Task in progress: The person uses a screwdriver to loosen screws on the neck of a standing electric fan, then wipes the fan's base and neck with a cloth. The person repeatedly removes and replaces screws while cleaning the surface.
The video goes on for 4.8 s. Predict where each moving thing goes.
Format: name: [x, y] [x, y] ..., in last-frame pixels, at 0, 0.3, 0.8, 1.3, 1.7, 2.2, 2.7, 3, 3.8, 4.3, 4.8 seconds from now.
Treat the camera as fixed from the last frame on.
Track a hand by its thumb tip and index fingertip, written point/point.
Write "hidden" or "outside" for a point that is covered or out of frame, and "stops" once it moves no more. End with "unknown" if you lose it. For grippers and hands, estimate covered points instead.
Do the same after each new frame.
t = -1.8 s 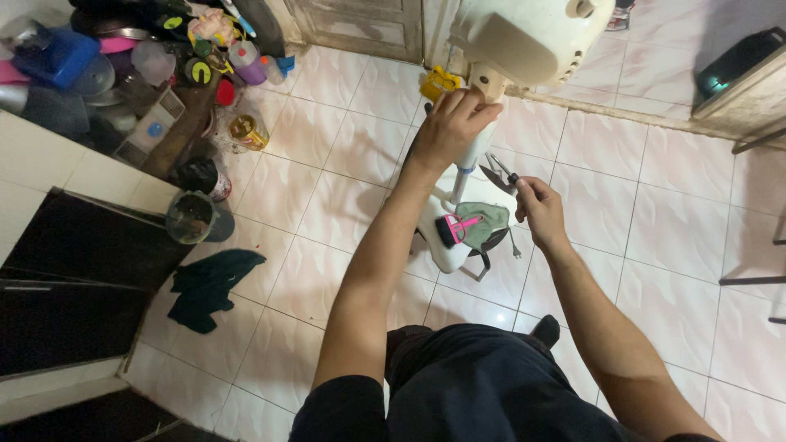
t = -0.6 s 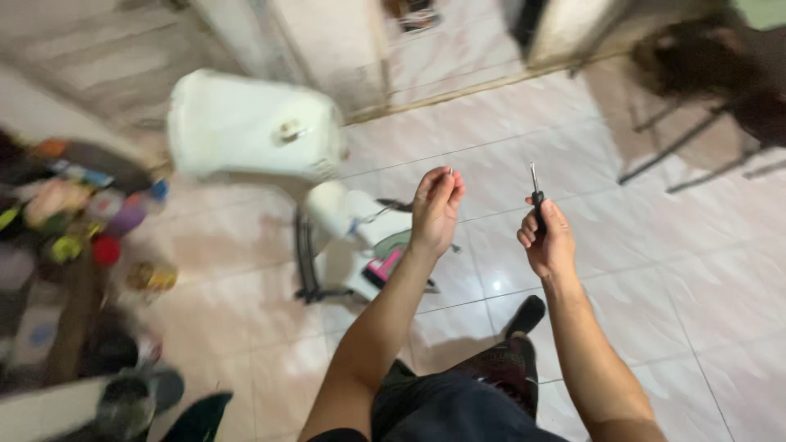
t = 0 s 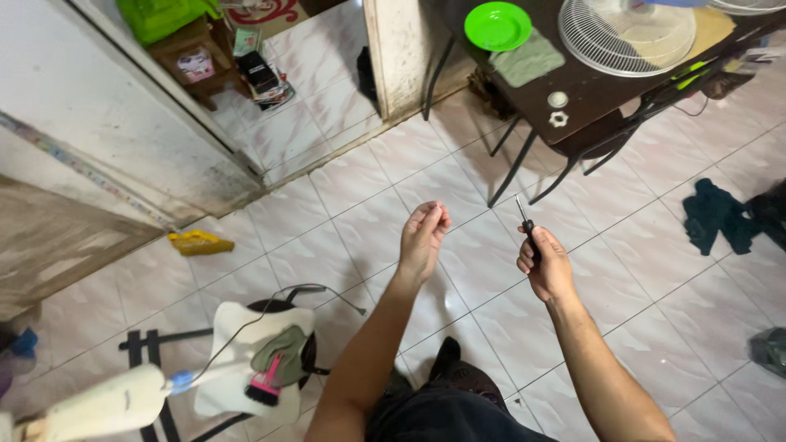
black-handled screwdriver: [528, 228] [546, 165] [535, 65] [520, 21] [522, 12] [507, 17] [406, 50] [331, 134] [119, 258] [110, 292] [129, 284]
cream standing fan: [104, 403] [104, 403] [104, 403] [104, 403] [104, 403] [104, 403] [104, 403] [104, 403] [104, 403] [104, 403] [84, 311]
small metal screw: [438, 204] [429, 187] hidden hidden hidden hidden hidden hidden hidden hidden hidden
left hand: [435, 212]/[438, 206] [424, 175]/[424, 173] [434, 74]/[436, 78] [456, 14]/[454, 15] [458, 16]/[457, 12] [442, 10]/[439, 2] [311, 75]/[295, 76] [242, 188]/[239, 181] [169, 403]/[173, 404] [97, 368]/[51, 376] [100, 301]/[30, 304]
right hand: [539, 229]/[523, 232] [557, 166]/[541, 170] [544, 63]/[529, 68] [528, 20]/[516, 26] [530, 12]/[524, 17] [514, 15]/[506, 21] [414, 44]/[408, 56] [336, 126]/[334, 141] [125, 252]/[129, 264] [123, 288]/[125, 295] [142, 291]/[140, 280]

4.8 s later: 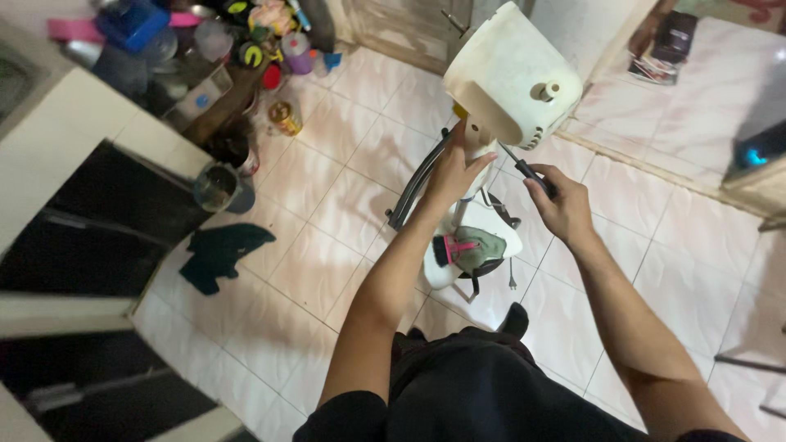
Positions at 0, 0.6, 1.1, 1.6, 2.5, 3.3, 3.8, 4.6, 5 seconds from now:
black-handled screwdriver: [524, 168] [526, 167] [522, 163] [530, 154] [541, 145] [544, 133] [549, 126] [554, 133] [559, 132]
cream standing fan: [476, 150] [488, 168] [488, 150] [497, 146] [496, 133] [502, 134] [505, 133] stops
left hand: [495, 157]/[464, 113] [496, 166]/[478, 118] [497, 155]/[471, 116] [509, 156]/[483, 111] [515, 140]/[494, 103] [510, 132]/[489, 95] stops
right hand: [528, 184]/[531, 172] [529, 170]/[527, 169] [528, 154]/[515, 175] [530, 168]/[540, 162] [546, 143]/[538, 157] [550, 149]/[558, 141] [551, 142]/[562, 128] [564, 123]/[551, 147] [561, 139]/[566, 132]

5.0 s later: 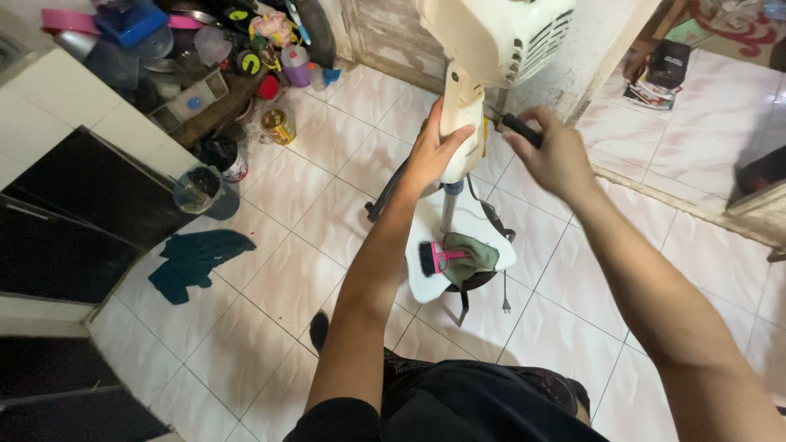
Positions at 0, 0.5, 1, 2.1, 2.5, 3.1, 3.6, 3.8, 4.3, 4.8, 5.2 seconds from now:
black-handled screwdriver: [513, 123] [516, 121] [521, 117] [496, 132] [515, 118] [523, 119] [520, 121] [529, 119] [528, 121] [525, 122] [519, 133]
left hand: [470, 129]/[452, 93] [473, 132]/[452, 95] [489, 133]/[450, 102] [458, 127]/[458, 91] [478, 131]/[455, 97] [480, 132]/[456, 97] [481, 135]/[454, 97] stops
right hand: [514, 129]/[521, 124] [516, 136]/[518, 136] [529, 116]/[529, 111] [494, 153]/[507, 127] [525, 127]/[527, 118] [536, 133]/[533, 119] [536, 131]/[544, 103] [540, 118]/[546, 101] [547, 114]/[548, 102] [541, 130]/[540, 106] [537, 146]/[519, 123]

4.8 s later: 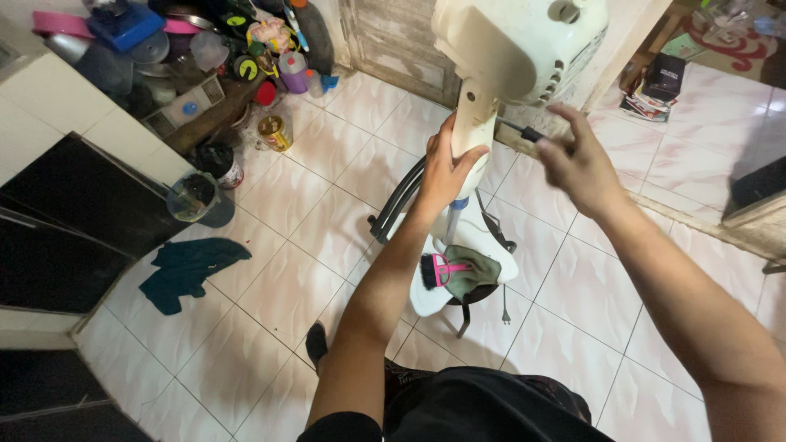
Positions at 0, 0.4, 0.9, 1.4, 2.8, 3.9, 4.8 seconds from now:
black-handled screwdriver: [531, 134] [525, 145] [523, 139] [530, 144] [519, 147] [524, 146] [510, 164]
left hand: [486, 149]/[457, 109] [485, 151]/[459, 111] [482, 152]/[458, 114] [484, 154]/[459, 115] [481, 158]/[458, 119] [498, 135]/[459, 97] [471, 150]/[487, 128]
right hand: [548, 143]/[546, 118] [543, 158]/[526, 136] [535, 152]/[536, 144] [538, 133]/[525, 161] [529, 173]/[527, 154] [527, 157]/[532, 152] [516, 174]/[516, 167]

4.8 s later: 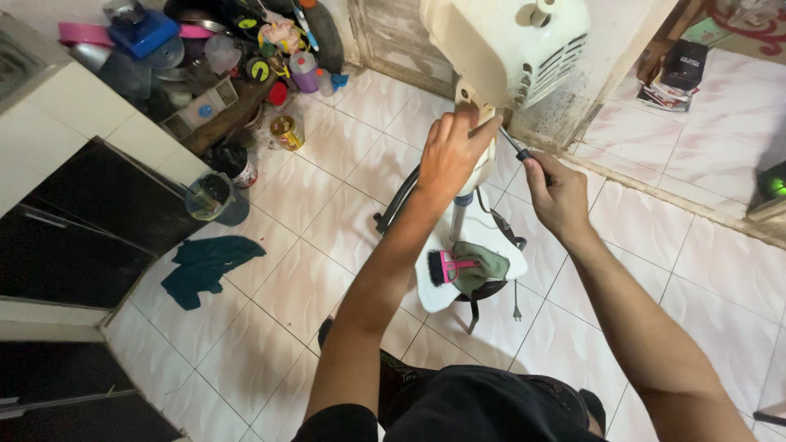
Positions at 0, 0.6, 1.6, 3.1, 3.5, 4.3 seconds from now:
black-handled screwdriver: [522, 153] [596, 197] outside outside outside outside
cream standing fan: [475, 138] [413, 136] stops
small metal screw: hidden [519, 162] outside hidden hidden hidden
left hand: [482, 139]/[498, 117] [513, 168]/[517, 155] outside outside outside [779, 203]/[776, 195]
right hand: [529, 163]/[528, 156] [616, 199]/[583, 202] outside outside outside outside

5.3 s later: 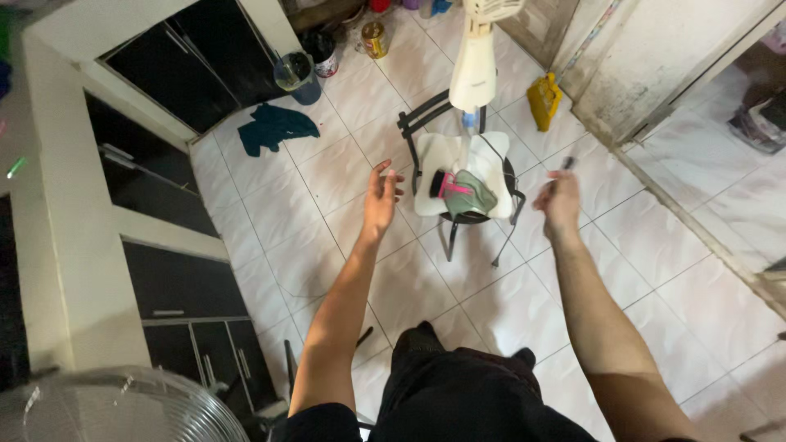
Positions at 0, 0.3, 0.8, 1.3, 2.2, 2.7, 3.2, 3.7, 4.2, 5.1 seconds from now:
black-handled screwdriver: [567, 165] [483, 144] [474, 111] [460, 108] [485, 110] [484, 111] [483, 110] [479, 114] [485, 111] [474, 108]
cream standing fan: [474, 68] [474, 68] [474, 68] [474, 68] [503, 4] [490, 9] [472, 1] [471, 8] [468, 4] outside
left hand: [391, 172]/[386, 159] [411, 133]/[396, 124] [452, 94]/[438, 77] [462, 72]/[464, 44] [481, 76]/[484, 57] [478, 80]/[480, 64] [472, 76]/[475, 64] [471, 79]/[472, 68] [471, 77]/[469, 67] [467, 74]/[462, 50]
right hand: [563, 172]/[550, 174] [485, 154]/[484, 159] [473, 120]/[478, 120] [467, 114]/[458, 125] [481, 115]/[490, 121] [481, 116]/[481, 125] [478, 109]/[480, 118] [479, 109]/[476, 118] [484, 106]/[480, 116] [471, 111]/[479, 110]

